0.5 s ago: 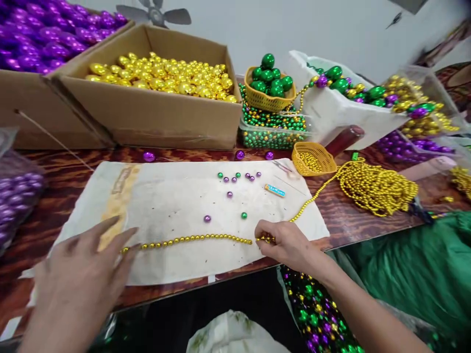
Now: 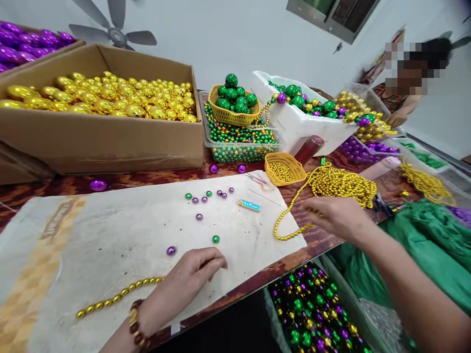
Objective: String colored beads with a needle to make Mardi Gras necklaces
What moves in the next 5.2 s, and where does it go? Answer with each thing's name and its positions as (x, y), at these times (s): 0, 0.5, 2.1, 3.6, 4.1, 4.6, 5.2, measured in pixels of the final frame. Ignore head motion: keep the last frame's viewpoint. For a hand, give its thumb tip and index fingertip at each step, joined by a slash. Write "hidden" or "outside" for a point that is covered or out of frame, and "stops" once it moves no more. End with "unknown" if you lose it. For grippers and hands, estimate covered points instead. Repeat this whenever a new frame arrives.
short gold bead strand: (129, 289) (150, 279) outside hidden hidden (104, 251) (104, 251)
pink thread snips: (259, 181) (259, 181) (259, 181) (259, 181) (258, 177) (260, 179) (342, 244)
left hand: (225, 257)/(227, 272) (167, 254)/(170, 259) (113, 260)/(112, 281) unknown

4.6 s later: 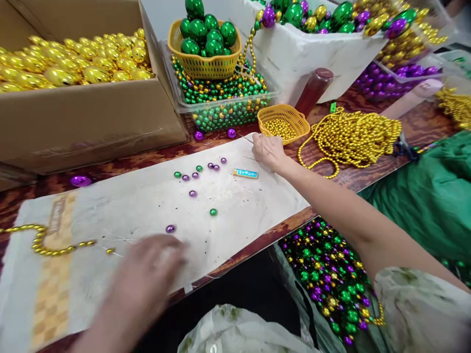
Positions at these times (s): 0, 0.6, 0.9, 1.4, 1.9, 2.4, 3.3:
pink thread snips: (254, 142) (350, 198) (337, 218) (295, 203) (287, 198) (264, 193) (201, 250)
white thread: (121, 240) (121, 240) (176, 252) (250, 244) (242, 251) (238, 251) (184, 262)
left hand: (179, 262)/(187, 252) (291, 259)/(287, 230) (299, 256)/(299, 262) (259, 244)/(259, 242) (237, 237)/(241, 239) (232, 236)/(239, 244) (129, 235)/(146, 238)
right hand: (257, 143)/(257, 141) (349, 206)/(343, 206) (343, 228)/(330, 219) (299, 206)/(297, 208) (291, 200)/(284, 196) (272, 196)/(268, 192) (196, 262)/(198, 264)

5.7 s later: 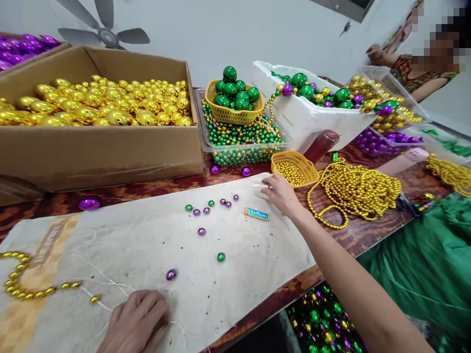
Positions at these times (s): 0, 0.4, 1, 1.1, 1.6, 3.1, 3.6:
white thread: hidden (176, 294) (168, 277) (184, 279) (190, 279) (148, 289) (148, 308)
long beading needle: (268, 201) (268, 201) (245, 230) (239, 238) (197, 291) (167, 304) (164, 314)
right hand: (263, 189)/(262, 185) (263, 195)/(263, 193) (262, 203)/(258, 203) (248, 240)/(242, 242) (212, 299)/(203, 305) (172, 307)/(166, 312) (165, 316)/(162, 341)

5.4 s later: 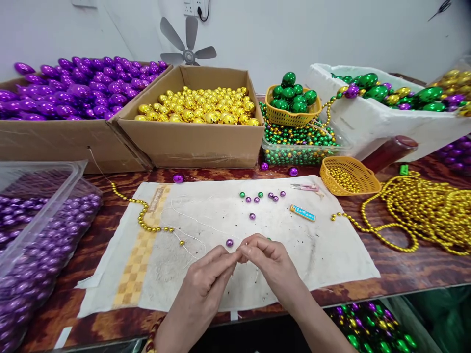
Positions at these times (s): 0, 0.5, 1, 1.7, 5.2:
white thread: (237, 257) (186, 245) (193, 249) (200, 247) hidden
long beading needle: (241, 255) hidden hidden (306, 293) (255, 231)
left hand: (233, 268)/(249, 249) (205, 273)/(222, 252) (240, 309)/(258, 300) (269, 246)/(277, 246) unknown

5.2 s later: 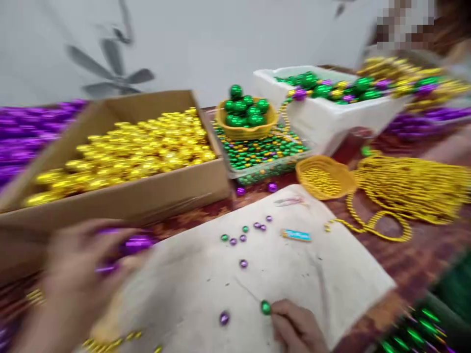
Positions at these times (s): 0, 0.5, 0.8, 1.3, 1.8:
long beading needle: (250, 293) (248, 294) (247, 295) (246, 296) (243, 307)
small green bead: (266, 308) (265, 310) (264, 312) (264, 315) (263, 325)
large purple bead: hidden (179, 234) (163, 239) (201, 282) (200, 285)
large purple bead: hidden (179, 241) (176, 254) stops
large purple bead: hidden (160, 235) (159, 239) (156, 248) (156, 248)

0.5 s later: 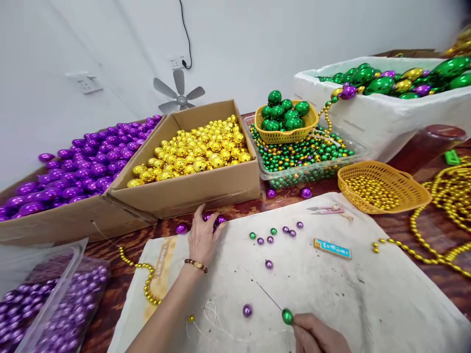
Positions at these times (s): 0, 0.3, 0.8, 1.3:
long beading needle: (277, 289) (276, 289) (274, 289) (270, 298)
small green bead: (293, 310) (292, 311) (291, 313) (289, 322)
large purple bead: (219, 220) (209, 220) (236, 263) (235, 265)
large purple bead: (219, 226) (218, 235) stops
left hand: (224, 222)/(219, 214) (212, 220)/(209, 215) (230, 262)/(233, 250) (229, 260)/(235, 251)

